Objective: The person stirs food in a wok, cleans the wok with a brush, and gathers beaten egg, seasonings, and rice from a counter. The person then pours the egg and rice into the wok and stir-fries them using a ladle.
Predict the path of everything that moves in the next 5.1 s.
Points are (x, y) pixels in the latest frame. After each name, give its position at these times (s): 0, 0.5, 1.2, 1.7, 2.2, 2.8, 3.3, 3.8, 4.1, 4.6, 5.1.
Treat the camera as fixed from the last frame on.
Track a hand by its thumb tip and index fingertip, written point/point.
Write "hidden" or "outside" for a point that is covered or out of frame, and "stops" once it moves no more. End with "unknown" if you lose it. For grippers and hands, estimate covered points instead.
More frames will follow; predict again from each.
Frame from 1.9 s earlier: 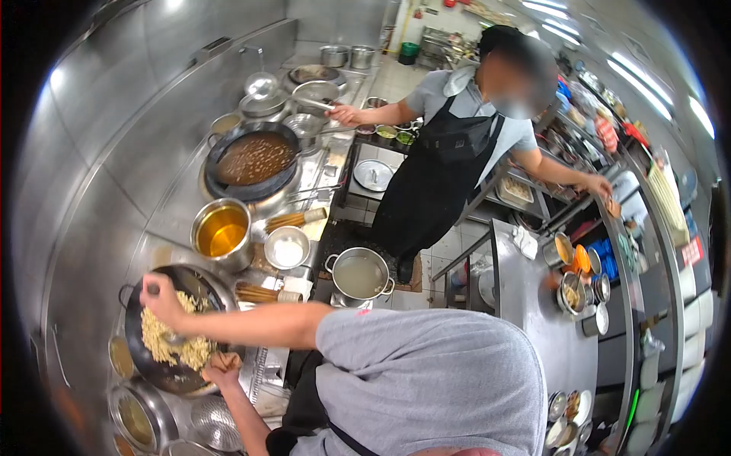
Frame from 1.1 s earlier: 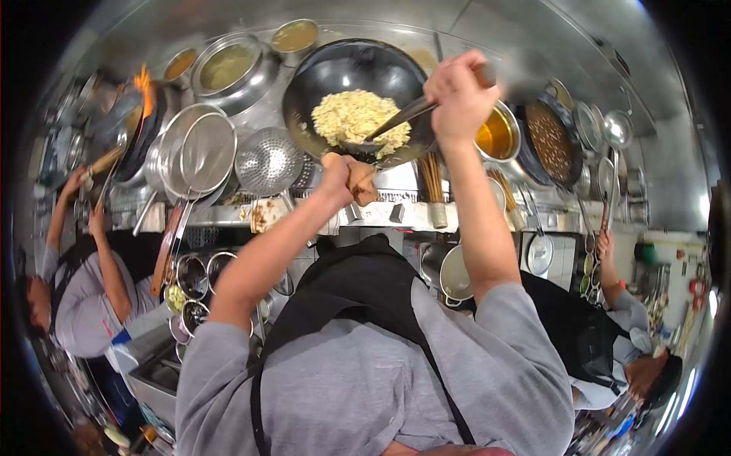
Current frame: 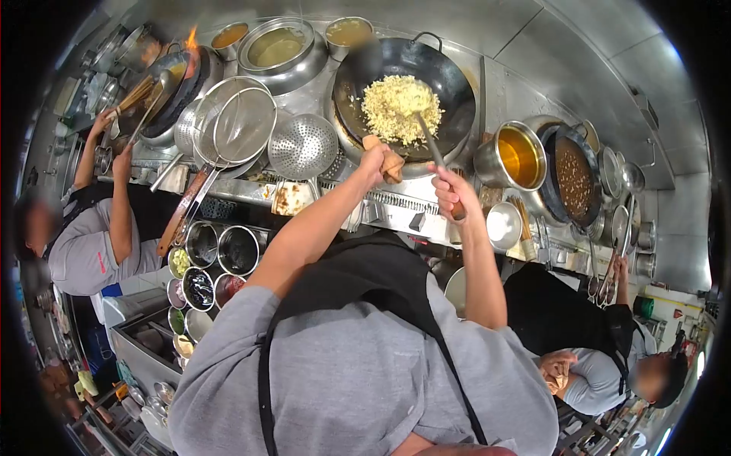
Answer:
black wok: (404, 98) (405, 99) (405, 99) (405, 99) (404, 98) (402, 99) (401, 112) (402, 111) (399, 114) (402, 99) (400, 99)
long steel ladle with wooden grip: (431, 141) (417, 147) (424, 156) (424, 156) (433, 152) (447, 172) (447, 179) (448, 181) (477, 160) (427, 154) (413, 143)
folded orange cloth: (386, 161) (383, 198) (376, 219) (376, 229) (395, 167) (379, 169) (383, 181) (383, 176) (376, 196) (370, 175) (355, 197)
left hand: (388, 148)/(391, 149) (391, 186)/(385, 177) (388, 209)/(391, 204) (393, 225)/(379, 210) (387, 172)/(388, 149) (379, 147)/(384, 155) (384, 166)/(386, 167) (382, 159)/(385, 161) (377, 184)/(379, 183) (372, 162)/(384, 164) (361, 187)/(370, 182)
right hand: (444, 167)/(432, 167) (419, 190)/(432, 179) (438, 253)/(433, 257) (416, 247)/(417, 242) (434, 198)/(436, 191) (486, 231)/(487, 215) (477, 230)/(483, 213) (485, 227)/(486, 215) (478, 235)/(477, 231) (433, 202)/(433, 203) (438, 186)/(441, 175)

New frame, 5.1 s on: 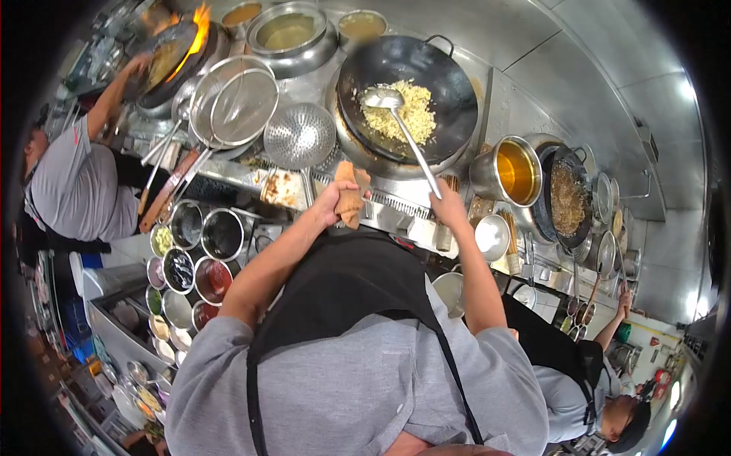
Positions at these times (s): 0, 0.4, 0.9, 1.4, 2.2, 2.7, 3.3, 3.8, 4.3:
black wok: (407, 99) (407, 99) (411, 99) (404, 119) (409, 107) (411, 101) (414, 104) (406, 121) (403, 138)
long steel ladle with wooden grip: (413, 146) (430, 187) (451, 187) (449, 163) (481, 152) (463, 164) (412, 143) (449, 192) (457, 194)
folded orange cloth: (348, 194) (340, 195) (389, 161) (358, 202) (378, 171) (339, 204) (386, 160) (389, 184) (370, 215)
left hand: (356, 184)/(365, 179) (348, 182)/(354, 180) (388, 145)/(389, 147) (363, 194)/(365, 193) (379, 158)/(379, 159) (348, 180)/(361, 187) (390, 143)/(396, 150) (386, 164)/(394, 167) (371, 199)/(374, 200)
right hand: (433, 192)/(437, 181) (455, 248)/(453, 240) (474, 242)/(479, 224) (458, 228)/(466, 212) (486, 228)/(470, 212) (477, 216)/(460, 211) (424, 173)/(413, 173) (473, 246)/(477, 231) (481, 269)/(486, 253)

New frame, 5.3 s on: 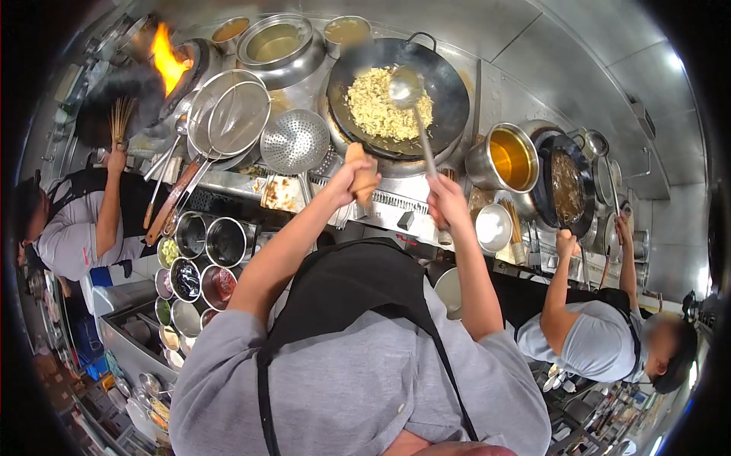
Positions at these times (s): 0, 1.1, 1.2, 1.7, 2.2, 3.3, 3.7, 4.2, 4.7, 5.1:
black wok: (397, 98) (398, 101) (396, 109) (389, 117) (395, 97) stops
long steel ladle with wooden grip: (426, 146) (423, 166) (436, 167) (460, 160) (416, 157) (376, 105) stops
folded orange cloth: (362, 174) (380, 161) (377, 174) (356, 195) (366, 168) (384, 170) (356, 127) (282, 163) (276, 168) (328, 169)
left hand: (368, 161)/(374, 163) (377, 150)/(383, 152) (380, 157)/(390, 162) (360, 181)/(361, 182) (370, 150)/(376, 156) (398, 161)/(394, 150) (339, 108)/(351, 104) (283, 142)/(297, 146) (277, 147)/(289, 150) (335, 148)/(342, 157)
right hand: (433, 180)/(425, 180) (449, 223)/(454, 210) (462, 222)/(466, 206) (475, 234)/(478, 222) (433, 195)/(422, 200) (435, 213)/(434, 201) (368, 130)/(378, 120) (377, 77)/(377, 75) (381, 63)/(380, 61) (417, 60)/(395, 50)

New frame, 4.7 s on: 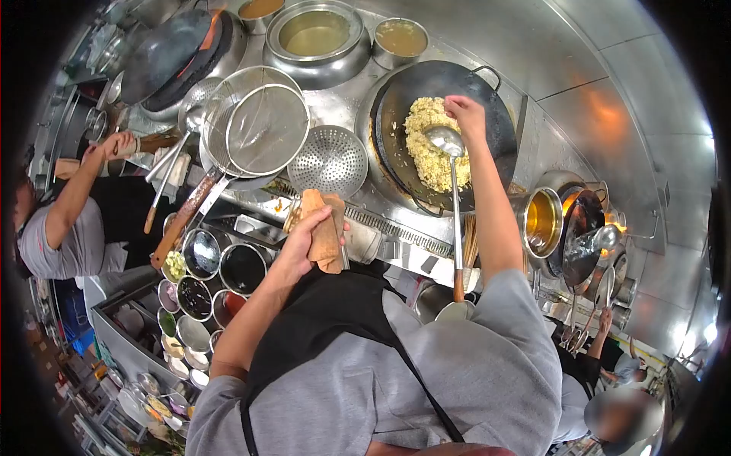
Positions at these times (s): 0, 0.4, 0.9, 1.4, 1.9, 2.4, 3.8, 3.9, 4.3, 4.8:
black wok: (444, 133) (444, 133) (454, 142) (471, 159) (471, 159) (459, 149) (444, 215) (431, 234) (383, 392) outside
long steel ladle with wooden grip: (456, 203) (456, 203) (456, 203) (486, 254) (472, 247) (496, 234) (446, 269) (450, 281) (465, 309) (606, 374)
folded orange cloth: (324, 230) (378, 231) (421, 215) (411, 244) (399, 269) (424, 209) (384, 273) (372, 294) (386, 412) (575, 440)
left hand: (328, 207)/(340, 207) (390, 210)/(392, 215) (430, 194)/(426, 201) (419, 228)/(424, 231) (408, 252)/(408, 251) (425, 195)/(427, 197) (389, 259)/(390, 258) (378, 284)/(380, 281) (389, 410)/(386, 398) (576, 445)/(566, 441)
right hand: (448, 103)/(446, 100) (570, 292)/(563, 279) (524, 270)/(533, 256) (500, 320)/(500, 310) (487, 305)/(484, 291) (503, 288)/(511, 267) (466, 296)/(450, 291) (469, 319)/(457, 310) (519, 341)/(503, 331) (678, 362)/(668, 372)

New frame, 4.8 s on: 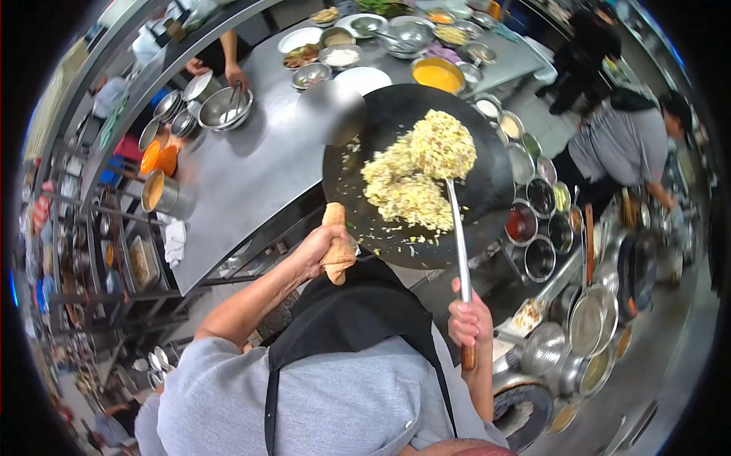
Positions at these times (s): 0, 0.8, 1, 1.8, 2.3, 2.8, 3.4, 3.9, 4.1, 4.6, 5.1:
black wok: (417, 177) (371, 243) (389, 268) (430, 250) (422, 293) (392, 298) (406, 261) (425, 293) (387, 271) (478, 213) (557, 379)
long steel ladle with wooden grip: (459, 234) (476, 174) (504, 165) (507, 262) (515, 263) (489, 158) (508, 245) (524, 254) (492, 169) (547, 277) (535, 449)
folded orange cloth: (337, 245) (359, 336) (382, 373) (441, 340) (410, 375) (394, 390) (445, 350) (401, 381) (366, 365) (381, 314) (526, 360)
left hand: (347, 238)/(348, 234) (355, 318)/(358, 314) (378, 362)/(383, 353) (435, 329)/(428, 323) (407, 363)/(409, 359) (387, 372)/(389, 368) (436, 337)/(429, 329) (397, 366)/(399, 362) (364, 351)/(368, 347) (392, 302)/(396, 298) (535, 365)/(530, 361)
right hand: (462, 303)/(459, 288) (487, 218)/(492, 204) (512, 229)/(513, 215) (521, 321)/(512, 311) (554, 318)/(540, 316) (511, 218)/(515, 197) (521, 311)/(517, 296) (555, 308)/(537, 307) (505, 227)/(512, 211) (529, 368)/(531, 352) outside

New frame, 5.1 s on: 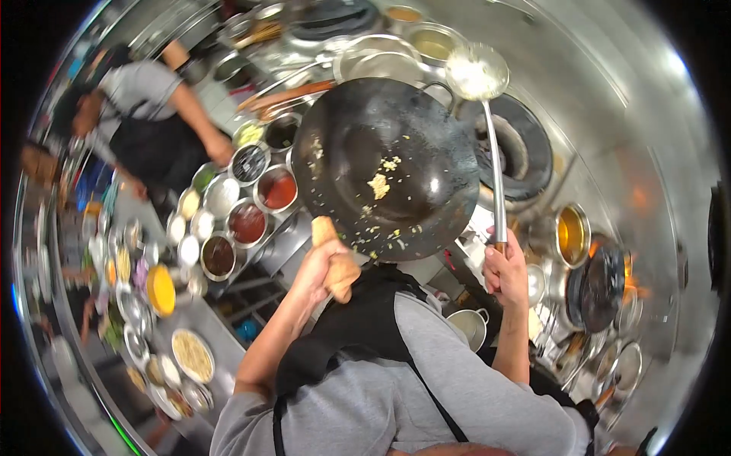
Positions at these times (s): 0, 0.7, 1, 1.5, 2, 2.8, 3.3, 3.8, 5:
black wok: (385, 170) (493, 135) stops
long steel ladle with wooden grip: (496, 160) (523, 148) (513, 127) (498, 123) (502, 116) (507, 125) (474, 66) (478, 68) (457, 67)
folded orange cloth: (337, 262) (463, 163) (462, 164) (464, 169) (461, 165) (235, 61) (398, 135) (410, 127) (333, 107)
left hand: (342, 247)/(344, 248) (468, 153)/(469, 157) (469, 153)/(469, 156) (469, 155)/(469, 159) (470, 151)/(469, 159) (237, 69)/(256, 80) (406, 146)/(405, 124) (425, 136)/(409, 118) (345, 103)/(344, 105)
right hand: (489, 250)/(489, 233) (557, 189)/(554, 179) (541, 154)/(542, 152) (525, 144)/(527, 147) (525, 138)/(528, 138) (504, 164)/(507, 163) (474, 67)/(475, 70) (475, 69)/(476, 71) (445, 92)/(446, 92)

